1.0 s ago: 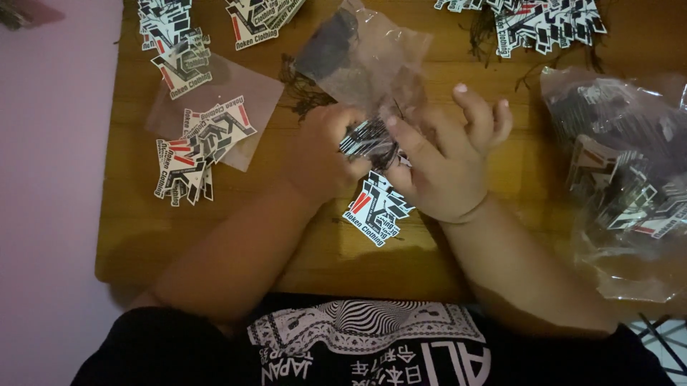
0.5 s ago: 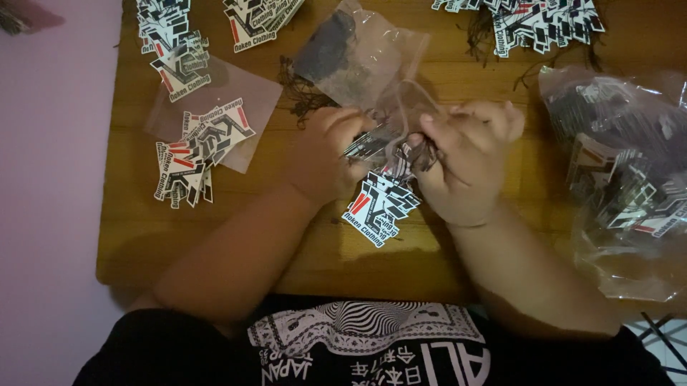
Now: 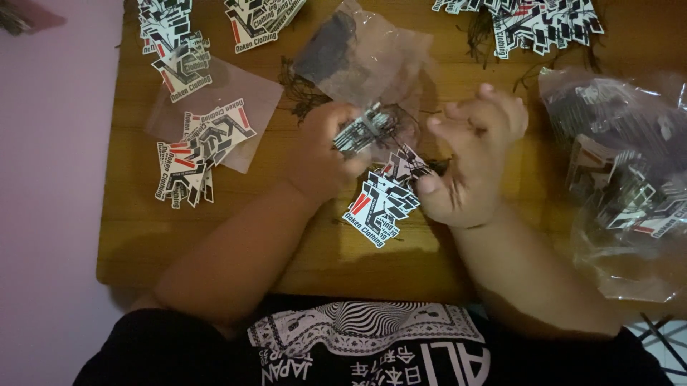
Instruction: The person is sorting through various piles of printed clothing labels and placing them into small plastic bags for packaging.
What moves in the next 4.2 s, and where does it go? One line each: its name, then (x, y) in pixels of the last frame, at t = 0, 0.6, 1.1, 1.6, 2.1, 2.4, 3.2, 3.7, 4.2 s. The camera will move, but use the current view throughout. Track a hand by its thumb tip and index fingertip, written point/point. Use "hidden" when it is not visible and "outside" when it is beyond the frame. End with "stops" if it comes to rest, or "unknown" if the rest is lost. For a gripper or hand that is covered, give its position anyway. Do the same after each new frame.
small clear plastic bag of clothing labels: (367, 129) (358, 117) (366, 127) (351, 109) (346, 106) (344, 101) (351, 98) (347, 93) (347, 93)
left hand: (376, 152)/(362, 136) (345, 142)/(346, 108) (370, 151)/(362, 120) (360, 134)/(340, 101) (350, 129)/(316, 85) (349, 131)/(306, 75) (349, 121)/(321, 77) (333, 108)/(319, 77) (334, 112)/(326, 85)
right hand: (422, 174)/(425, 123) (410, 145)/(403, 135) (412, 165)/(452, 116) (410, 137)/(440, 77) (448, 88)/(459, 74) (428, 97)/(436, 94) (450, 80)/(446, 84) outside outside

